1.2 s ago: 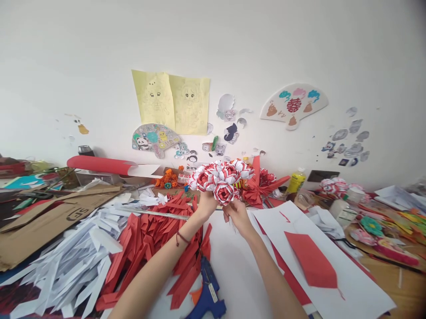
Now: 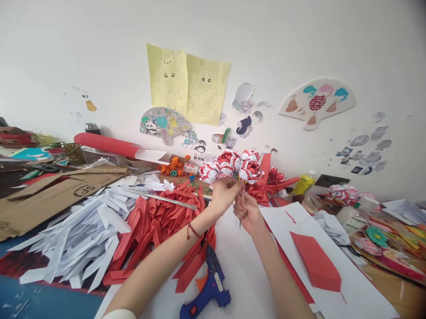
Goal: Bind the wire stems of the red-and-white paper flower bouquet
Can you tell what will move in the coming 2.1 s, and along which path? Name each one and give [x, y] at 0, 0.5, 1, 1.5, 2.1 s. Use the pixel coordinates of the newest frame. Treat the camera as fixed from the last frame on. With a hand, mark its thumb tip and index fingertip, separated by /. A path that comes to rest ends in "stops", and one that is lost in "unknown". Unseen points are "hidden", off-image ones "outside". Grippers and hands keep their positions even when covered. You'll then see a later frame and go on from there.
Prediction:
red-and-white paper flower bouquet: [231, 169] [231, 169] [238, 166] [238, 169] [247, 173]
left hand: [242, 181]/[240, 192] [244, 179]/[239, 190] [239, 179]/[237, 182] [237, 182]/[236, 192] [240, 187]/[238, 196]

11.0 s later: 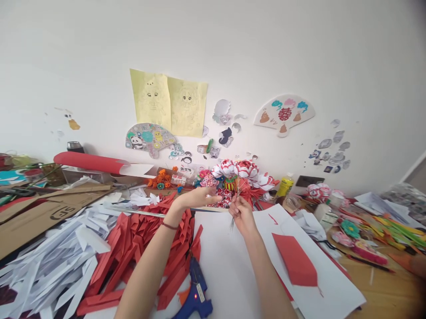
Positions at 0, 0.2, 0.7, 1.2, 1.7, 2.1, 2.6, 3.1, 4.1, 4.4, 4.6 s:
red-and-white paper flower bouquet: [242, 174] [248, 177] [231, 174] [231, 175] [234, 175] [230, 174] [229, 175] [228, 175] [230, 178] [231, 174] [232, 174]
right hand: [236, 197]/[234, 202] [235, 197]/[235, 202] [227, 197]/[225, 204] [224, 199]/[226, 208] [228, 197]/[225, 205] [226, 198]/[224, 206] [225, 200]/[223, 208] [226, 199]/[224, 208] [228, 198]/[227, 209] [229, 197]/[228, 207] [229, 196]/[228, 206]

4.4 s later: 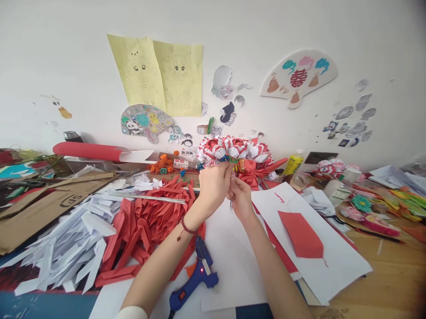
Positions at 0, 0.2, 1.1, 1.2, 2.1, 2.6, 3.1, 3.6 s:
left hand: [231, 164]/[229, 173] [233, 165]/[231, 172] [229, 160]/[229, 175] [229, 160]/[229, 175] [223, 173]/[226, 176] [230, 163]/[230, 164] [231, 161]/[232, 161] [233, 167]/[232, 175]

